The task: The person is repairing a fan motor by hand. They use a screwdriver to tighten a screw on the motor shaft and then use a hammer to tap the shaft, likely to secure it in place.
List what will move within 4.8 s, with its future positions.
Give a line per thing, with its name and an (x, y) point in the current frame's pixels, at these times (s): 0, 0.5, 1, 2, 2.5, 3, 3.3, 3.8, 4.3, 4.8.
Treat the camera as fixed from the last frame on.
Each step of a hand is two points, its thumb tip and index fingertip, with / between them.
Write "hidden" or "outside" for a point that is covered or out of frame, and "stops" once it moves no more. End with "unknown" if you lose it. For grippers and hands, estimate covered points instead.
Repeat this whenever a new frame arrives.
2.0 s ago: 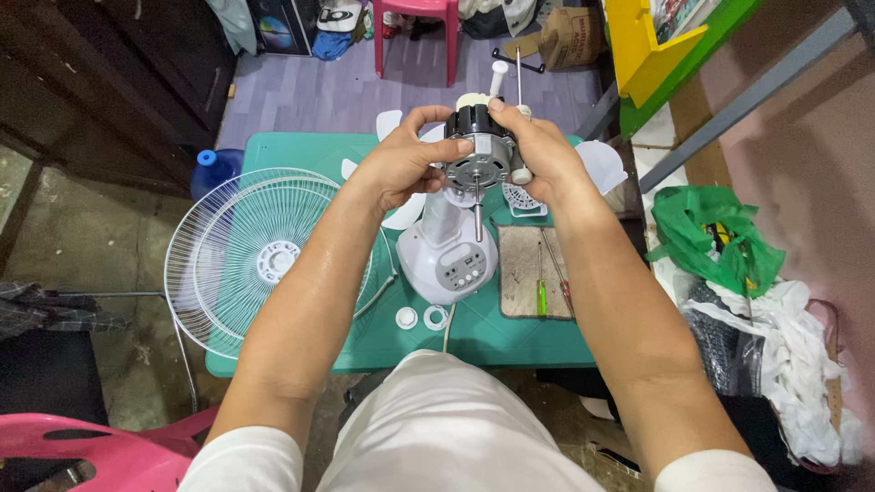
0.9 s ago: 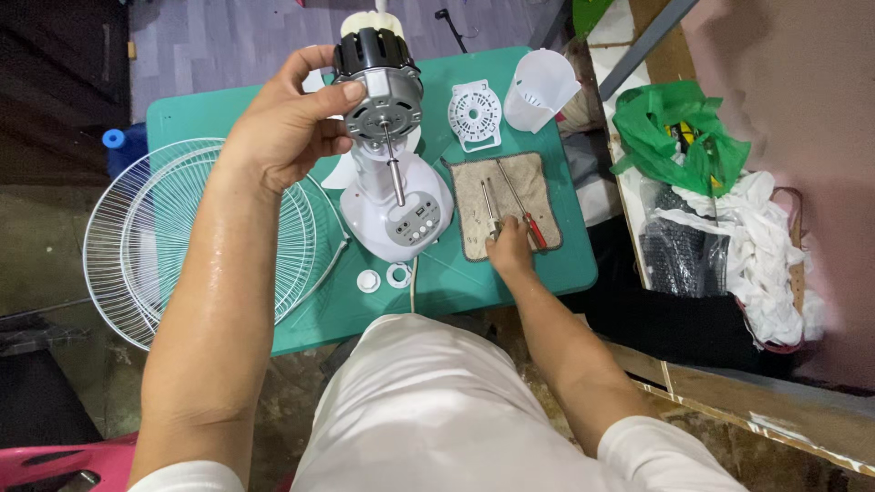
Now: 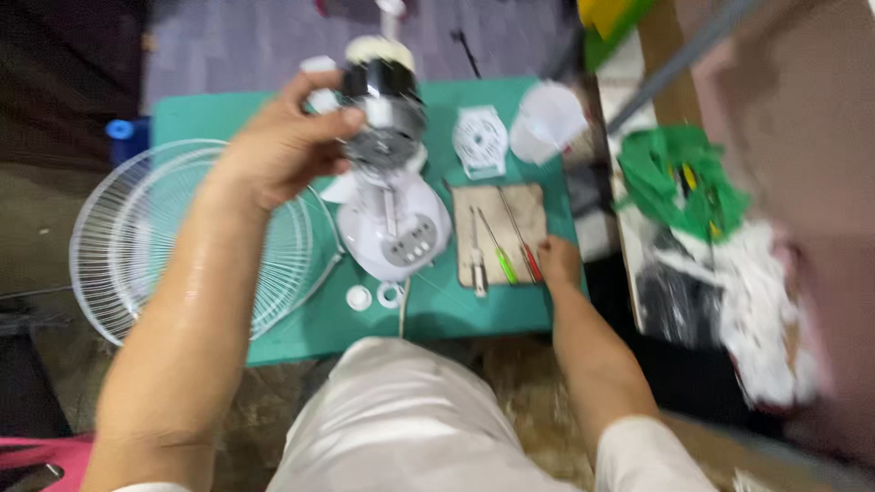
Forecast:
fan motor on white stand: (381, 116) (375, 121) (369, 118) (369, 118) (360, 112) (368, 112) stops
left hand: (355, 118)/(347, 79) (340, 82)/(352, 97) (352, 70)/(348, 86) (342, 62)/(341, 82) (346, 157)/(326, 96) (358, 161)/(326, 127) (329, 130)/(330, 113) (333, 110)/(347, 99) (347, 120)/(352, 114) (339, 111)/(344, 94)
right hand: (540, 245)/(541, 241) (502, 195)/(507, 194) (381, 239)/(345, 199) (364, 217)/(336, 206) (436, 132)/(421, 125) (396, 99)/(379, 119) (392, 103)/(378, 122) (393, 94)/(375, 116) (393, 71)/(371, 116) (394, 66)/(371, 105)

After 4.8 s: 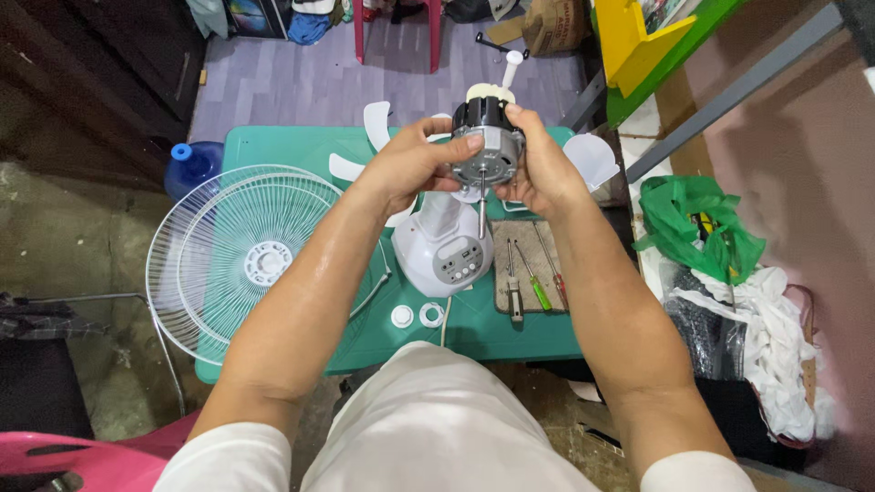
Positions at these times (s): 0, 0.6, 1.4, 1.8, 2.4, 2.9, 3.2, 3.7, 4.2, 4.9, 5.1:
left hand: (475, 140)/(456, 128) (447, 120)/(463, 136) (468, 200)/(455, 131) (475, 200)/(449, 128) (453, 137)/(453, 123) (475, 173)/(455, 118) (472, 180)/(460, 110) (474, 183)/(456, 111) (475, 185)/(456, 113) (476, 184)/(456, 123) (475, 185)/(455, 124)
right hand: (514, 108)/(482, 138) (518, 101)/(489, 121) (515, 103)/(488, 123) (513, 103)/(488, 124) (515, 103)/(484, 115) (510, 100)/(483, 117) (513, 96)/(485, 122) (508, 99)/(481, 121) (510, 99)/(483, 126) stops

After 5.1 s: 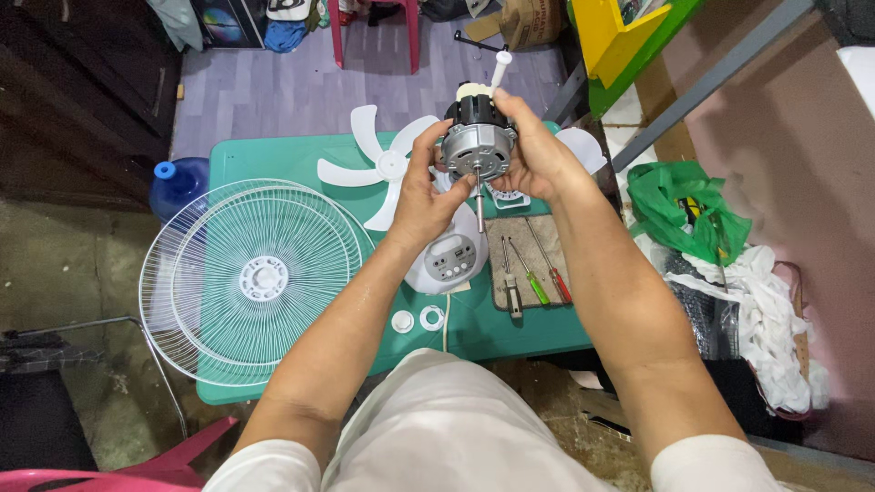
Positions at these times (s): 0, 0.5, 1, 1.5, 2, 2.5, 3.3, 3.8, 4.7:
right hand: (504, 92)/(474, 129) (534, 174)/(523, 163) (498, 183)/(500, 175) (482, 180)/(490, 175) (482, 179)/(493, 176) (484, 178)/(495, 177) (485, 174)/(496, 175) (484, 178)/(491, 172) (488, 177)/(493, 179)

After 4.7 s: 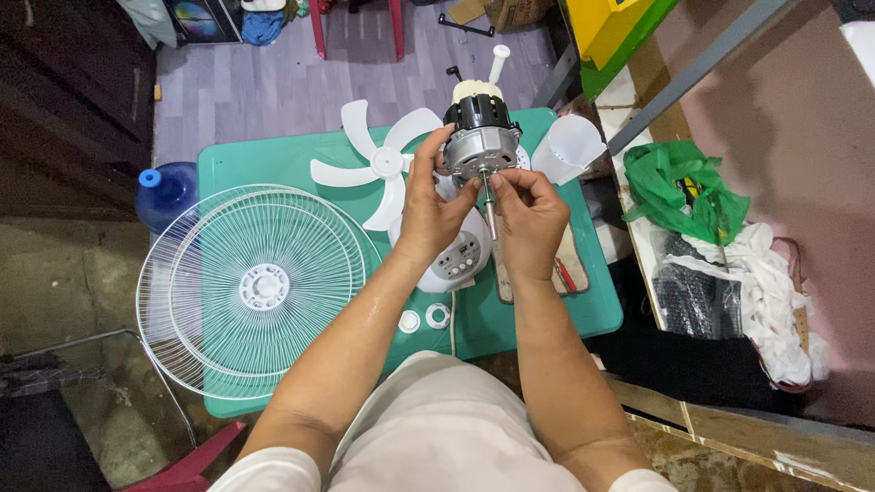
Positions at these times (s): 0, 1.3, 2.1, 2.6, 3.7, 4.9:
beige-handled screwdriver: (518, 279) (518, 279) (531, 270) (521, 275) (546, 252) (545, 273)
right hand: (494, 177)/(499, 179) (512, 267)/(513, 264) (519, 256)/(523, 255) (519, 250)/(523, 249) (546, 209)/(550, 212) (548, 220)/(552, 219)

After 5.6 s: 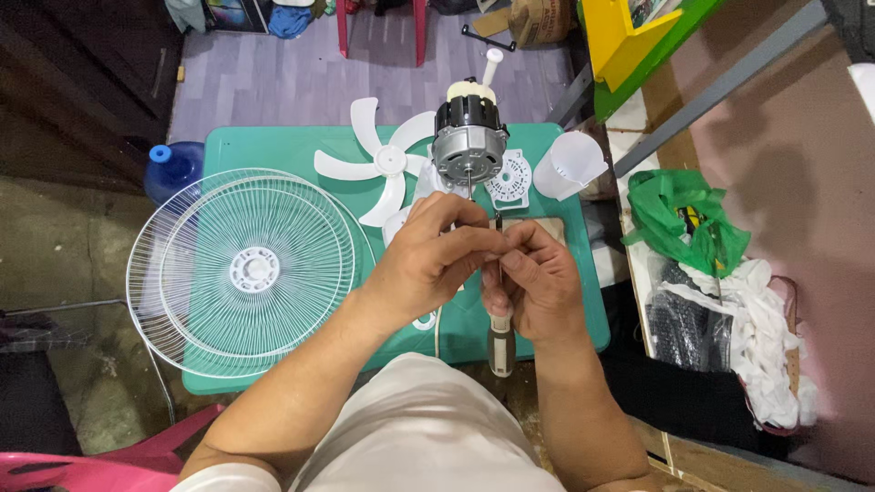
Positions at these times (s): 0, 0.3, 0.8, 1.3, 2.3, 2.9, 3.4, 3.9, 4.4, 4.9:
beige-handled screwdriver: (500, 317) (504, 322) (502, 314) (506, 321) (506, 327) (507, 290) (497, 281) stops
left hand: (486, 257)/(501, 236) (489, 264)/(495, 243) (474, 237)/(474, 228) (462, 220)/(467, 215) (463, 228)/(479, 219) (456, 186)/(422, 127) (460, 184)/(432, 129) (460, 182)/(427, 140) (458, 182)/(425, 146) (440, 165)/(415, 103)
right hand: (514, 252)/(507, 248) (510, 253)/(507, 244) (495, 252)/(499, 240) (487, 258)/(485, 251) (490, 247)/(477, 227) (492, 210)/(488, 196) (487, 200)/(481, 183) stops

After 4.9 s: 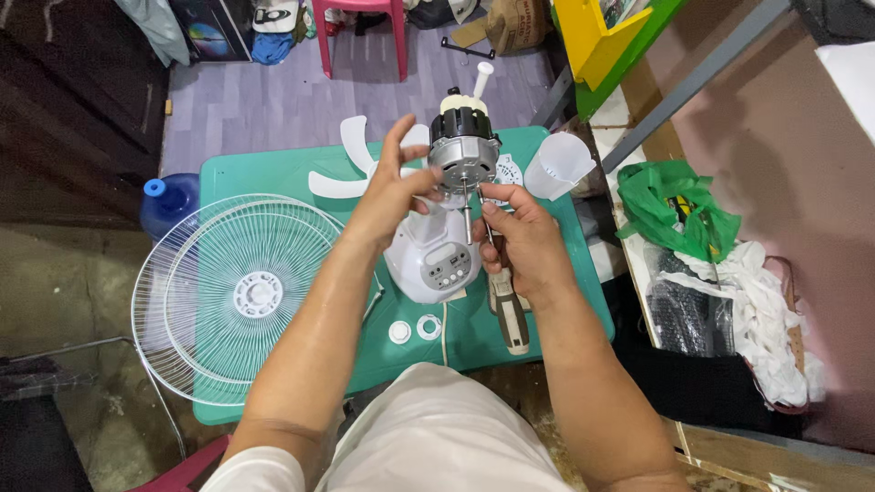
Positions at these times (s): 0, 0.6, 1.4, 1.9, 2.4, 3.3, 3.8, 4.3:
beige-handled screwdriver: (502, 284) (500, 285) (520, 240) (508, 237) (512, 229) (503, 229) (504, 231) (515, 233)
left hand: (438, 174)/(408, 116) (456, 159)/(434, 122) (442, 145)/(438, 126) (446, 147)/(439, 125) (439, 158)/(438, 124) (436, 172)/(432, 122) (442, 178)/(440, 133) (438, 185)/(433, 134)
right hand: (487, 206)/(479, 190) (484, 207)/(477, 191) (516, 162)/(510, 145) (508, 159)/(502, 149) (509, 153)/(504, 140) (506, 157)/(503, 144) (511, 159)/(507, 147) (525, 167)/(528, 152)

